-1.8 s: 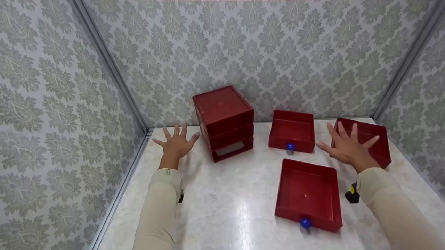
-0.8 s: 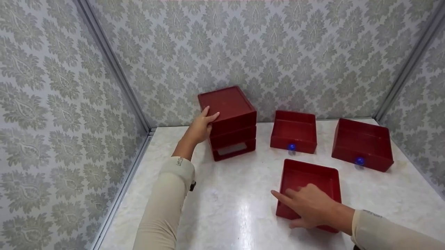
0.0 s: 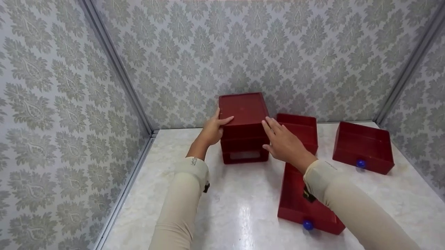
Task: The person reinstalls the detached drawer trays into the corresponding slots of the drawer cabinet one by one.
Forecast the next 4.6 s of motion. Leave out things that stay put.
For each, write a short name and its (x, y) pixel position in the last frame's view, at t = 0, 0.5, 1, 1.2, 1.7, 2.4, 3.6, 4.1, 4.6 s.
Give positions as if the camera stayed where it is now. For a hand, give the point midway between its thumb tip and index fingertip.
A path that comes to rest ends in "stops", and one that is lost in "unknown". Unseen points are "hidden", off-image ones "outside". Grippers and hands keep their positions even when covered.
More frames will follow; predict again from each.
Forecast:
red drawer tray with blue knob: (308, 199) (308, 199) (308, 199) (308, 199) (307, 192) (257, 192) (247, 175) (247, 169) (246, 165)
right hand: (259, 133) (257, 138) (280, 212) (291, 218) (295, 225) (250, 214) (239, 191) (239, 182) (234, 175)

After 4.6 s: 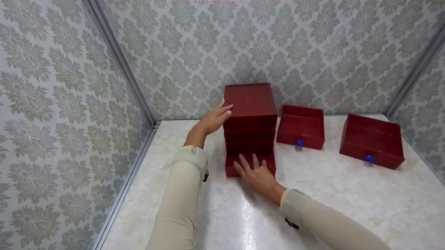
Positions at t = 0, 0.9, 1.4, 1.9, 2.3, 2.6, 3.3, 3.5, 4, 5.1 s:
red drawer tray with blue knob: (250, 158) (250, 153) (249, 149) stops
red drawer tray with blue knob: (301, 127) (301, 127) (301, 127) (301, 127) (301, 127) (301, 127) (302, 126) (301, 126) (301, 126) (311, 133)
right hand: (238, 168) (241, 158) (242, 159) (241, 156) (267, 145) (292, 137) (289, 142) (294, 141) (296, 141) (308, 149)

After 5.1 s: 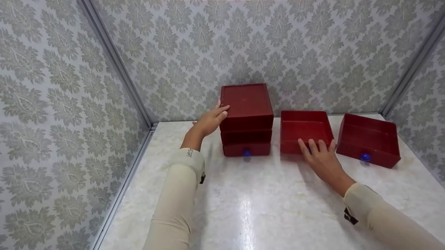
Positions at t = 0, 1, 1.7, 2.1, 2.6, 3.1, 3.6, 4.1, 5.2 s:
red drawer tray with blue knob: (307, 133) (306, 153) (278, 172) (259, 171) (246, 165) (247, 161) (248, 155) (247, 154) (246, 149)
right hand: (304, 149) (306, 176) (278, 195) (258, 191) (242, 185) (242, 180) (243, 175) (240, 169) (238, 157)

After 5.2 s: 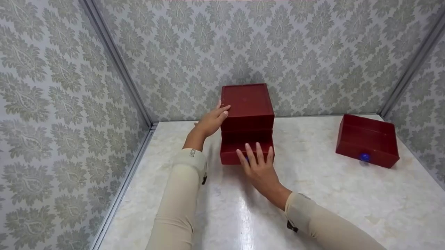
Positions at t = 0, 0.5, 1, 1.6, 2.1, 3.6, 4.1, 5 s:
red drawer tray with blue knob: (247, 148) (247, 145) (247, 138) stops
red drawer tray with blue knob: (367, 141) (367, 141) (367, 141) (367, 141) (367, 141) (365, 137) (363, 133) (320, 141)
right hand: (239, 156) (242, 149) (247, 150) (249, 157) (287, 155) (359, 159) (355, 153) (315, 165)

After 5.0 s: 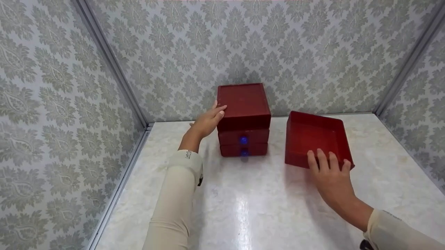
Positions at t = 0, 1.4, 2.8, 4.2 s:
red drawer tray with blue knob: (317, 141) (262, 160) (247, 144) (245, 136)
right hand: (312, 165) (258, 184) (240, 163) (237, 143)

